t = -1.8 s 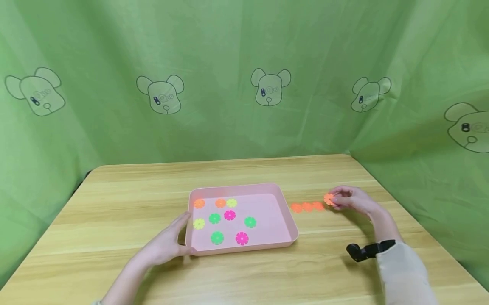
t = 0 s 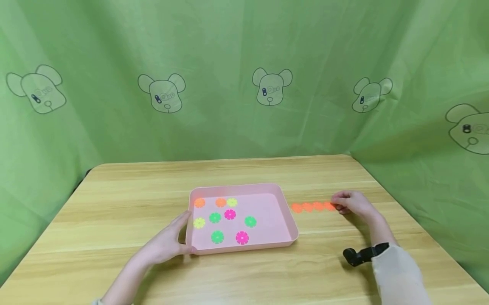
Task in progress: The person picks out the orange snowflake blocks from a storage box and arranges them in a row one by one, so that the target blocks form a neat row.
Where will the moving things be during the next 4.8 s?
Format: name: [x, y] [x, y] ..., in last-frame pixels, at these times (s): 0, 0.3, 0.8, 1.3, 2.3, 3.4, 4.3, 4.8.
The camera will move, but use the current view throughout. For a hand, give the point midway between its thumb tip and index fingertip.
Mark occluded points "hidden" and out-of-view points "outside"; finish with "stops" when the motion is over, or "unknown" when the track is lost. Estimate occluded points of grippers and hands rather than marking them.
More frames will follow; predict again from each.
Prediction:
right hand: [341, 198] [336, 189] [313, 173] [279, 170] [243, 186] [234, 199] [232, 209] [235, 207]

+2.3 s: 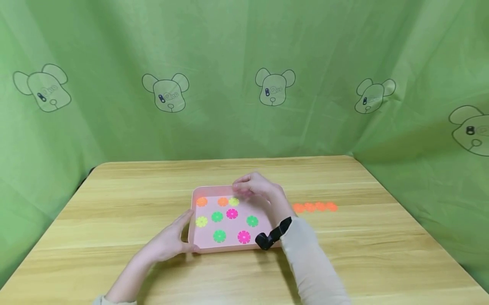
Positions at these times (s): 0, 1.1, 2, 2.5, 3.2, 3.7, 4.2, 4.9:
orange snowflake block: [223, 202] [223, 202] [221, 209] [223, 209] [227, 205] [233, 197] [247, 188] [285, 183]
right hand: [246, 186] [236, 199] [234, 208] [237, 207] [239, 202] [246, 195] [260, 185] [296, 180]

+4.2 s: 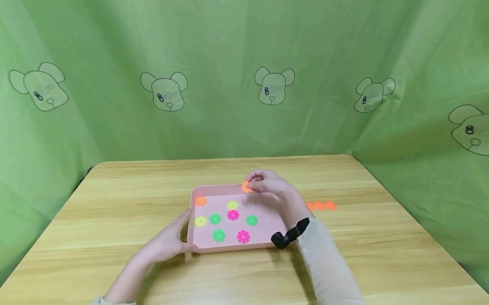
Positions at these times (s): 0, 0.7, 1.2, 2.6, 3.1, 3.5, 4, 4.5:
orange snowflake block: [247, 187] [284, 183] [314, 187] [344, 204] stops
right hand: [260, 184] [295, 179] [326, 184] [354, 200] [353, 200] [355, 200] [359, 187] [330, 170]

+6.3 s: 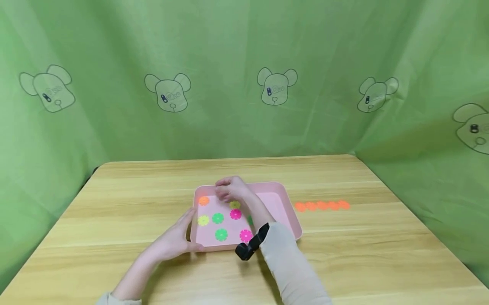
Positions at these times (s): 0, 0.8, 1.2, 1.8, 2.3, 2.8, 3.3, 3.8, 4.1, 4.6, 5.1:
orange snowflake block: [203, 201] [204, 201] [203, 205] [206, 209] [207, 208] [212, 201] [230, 189] [264, 186] [295, 187] [334, 191] [356, 199]
right hand: [228, 187] [217, 198] [215, 204] [219, 207] [221, 205] [225, 198] [244, 187] [278, 183] [307, 184] [346, 190] [367, 197]

